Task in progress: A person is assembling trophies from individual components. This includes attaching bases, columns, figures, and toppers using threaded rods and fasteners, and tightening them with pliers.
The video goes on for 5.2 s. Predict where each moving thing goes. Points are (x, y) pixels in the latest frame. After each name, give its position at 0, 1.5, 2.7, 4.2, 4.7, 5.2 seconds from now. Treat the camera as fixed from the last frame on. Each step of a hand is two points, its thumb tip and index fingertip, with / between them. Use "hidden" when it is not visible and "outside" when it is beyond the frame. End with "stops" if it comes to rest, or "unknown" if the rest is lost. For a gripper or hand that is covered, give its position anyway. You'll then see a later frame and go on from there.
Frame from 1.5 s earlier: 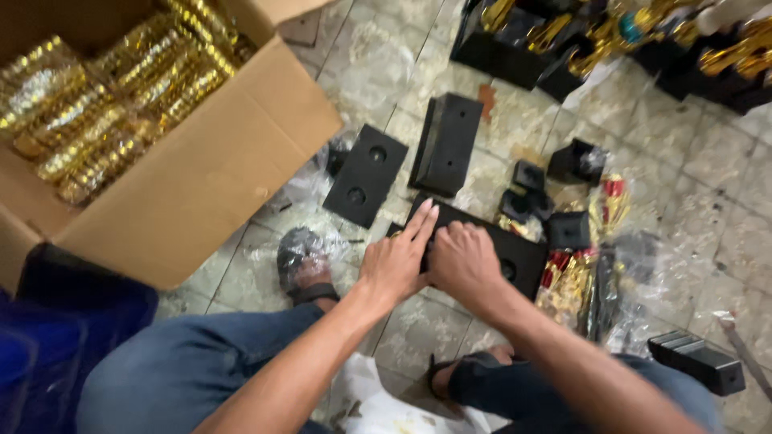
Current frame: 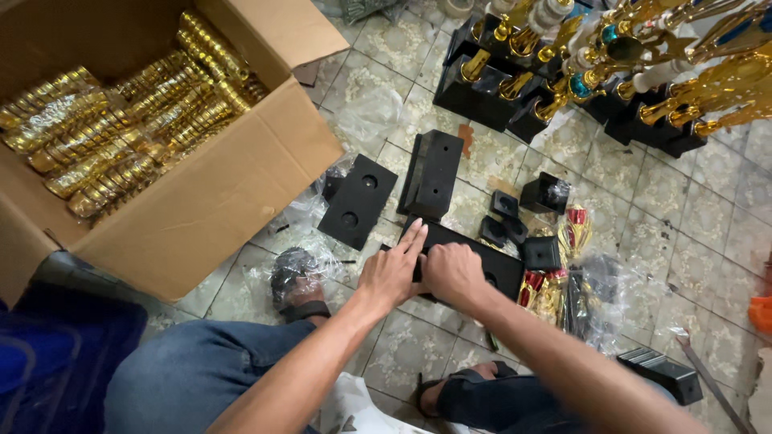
black trophy base with two gold-and-white columns and top plate: (464, 262) (461, 269) (454, 273) stops
left hand: (426, 289)/(427, 234) (424, 290)/(425, 238) (470, 305)/(472, 267) stops
right hand: (422, 274)/(439, 270) (409, 280)/(430, 277) (503, 291)/(504, 274) (483, 297)/(492, 290) (480, 301)/(489, 294) (477, 295)/(494, 309)

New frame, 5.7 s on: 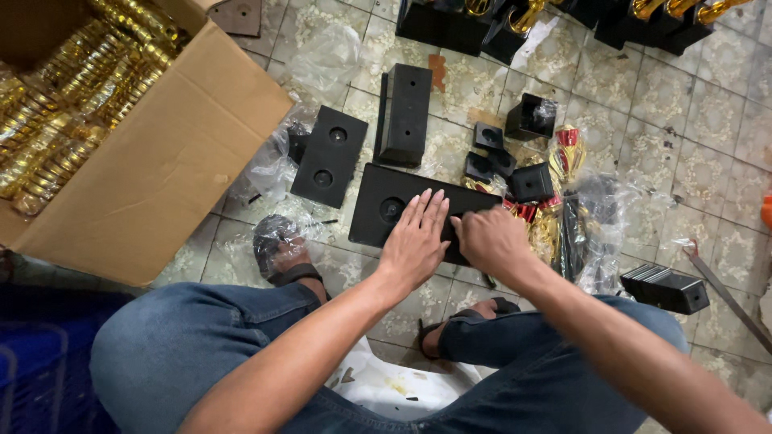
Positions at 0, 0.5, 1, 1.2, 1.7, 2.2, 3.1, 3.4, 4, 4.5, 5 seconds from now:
right hand: (456, 235)/(472, 237) (466, 237)/(473, 237) (457, 233)/(473, 242) (459, 236)/(469, 227) (458, 234)/(473, 237) (461, 234)/(467, 238) (477, 239)/(472, 233) (458, 234)/(471, 241) (462, 235)/(467, 242) (472, 243)/(468, 234) (459, 235)/(466, 236)

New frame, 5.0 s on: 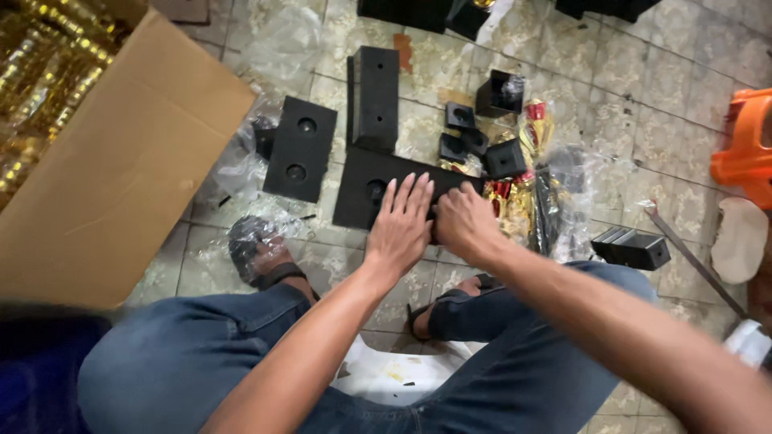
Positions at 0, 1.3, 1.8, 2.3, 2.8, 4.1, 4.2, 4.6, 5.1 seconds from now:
left hand: (431, 230)/(432, 190) (433, 232)/(433, 194) (432, 232)/(433, 192) (432, 230)/(433, 192) (432, 227)/(433, 187) (361, 205)/(344, 196) (361, 204)/(347, 196) (355, 197)/(346, 197) (349, 199)/(341, 200)
right hand: (438, 221)/(445, 221) (438, 227)/(453, 223) (453, 225)/(443, 216) (442, 224)/(454, 220) (451, 211)/(438, 211) (403, 216)/(409, 205) (384, 204)/(387, 199) (384, 204)/(383, 205) (367, 207)/(385, 217)

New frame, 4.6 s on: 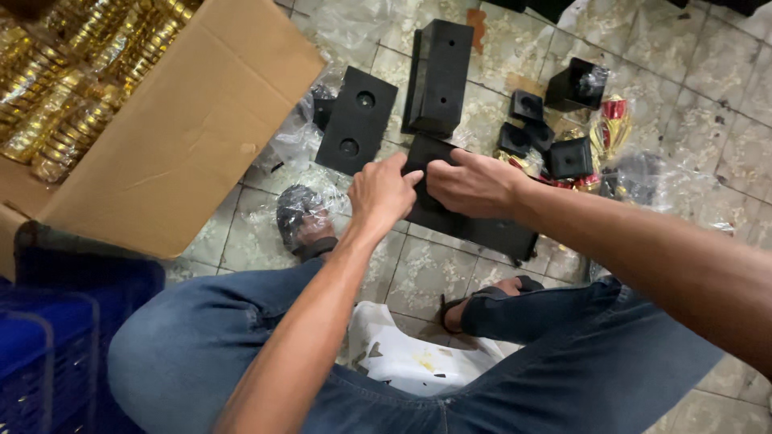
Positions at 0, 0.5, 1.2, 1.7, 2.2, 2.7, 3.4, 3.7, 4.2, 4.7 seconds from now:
black trophy base with two gold-and-white columns and top plate: (468, 199) (472, 201) (475, 197) (588, 177) outside (734, 301) (667, 343) (648, 421) (647, 418) (666, 424)
left hand: (419, 182)/(409, 181) (414, 183)/(403, 183) (382, 216)/(377, 217) (510, 169)/(499, 153) (750, 266)/(740, 205) (591, 360)/(597, 261) (517, 330)/(517, 307) (538, 380)/(534, 351) (545, 369)/(574, 349) (516, 327)/(532, 290)
right hand: (448, 193)/(446, 194) (426, 193)/(442, 206) (484, 236)/(503, 138) (611, 293)/(645, 224) outside (660, 362)/(712, 300) (642, 358)/(665, 316) (652, 372)/(664, 343) (609, 352)/(636, 335) (645, 380)/(686, 344)

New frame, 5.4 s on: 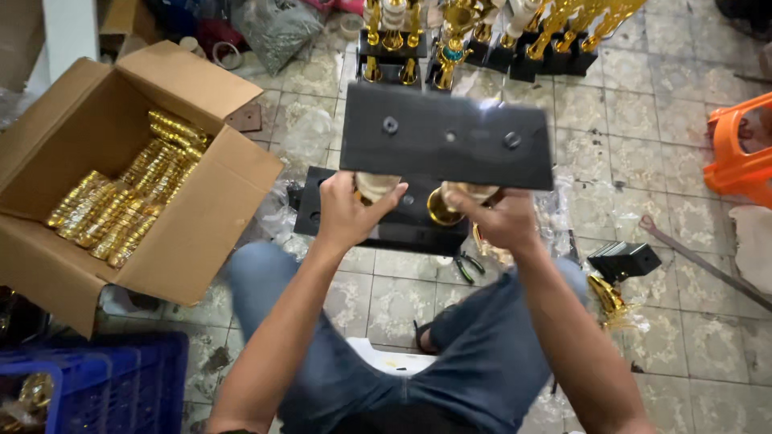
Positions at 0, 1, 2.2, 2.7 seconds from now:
black trophy base with two gold-and-white columns and top plate: (432, 169) (384, 210) (392, 209) (392, 209)
small gold trophy part: hidden hidden (598, 318) (503, 311)
left hand: (400, 200)/(375, 187) (361, 219)/(362, 217) (467, 287)/(465, 286) (477, 299)/(473, 300)
right hand: (445, 201)/(451, 188) (409, 224)/(406, 226) (574, 331)/(569, 335) (501, 321)/(502, 330)

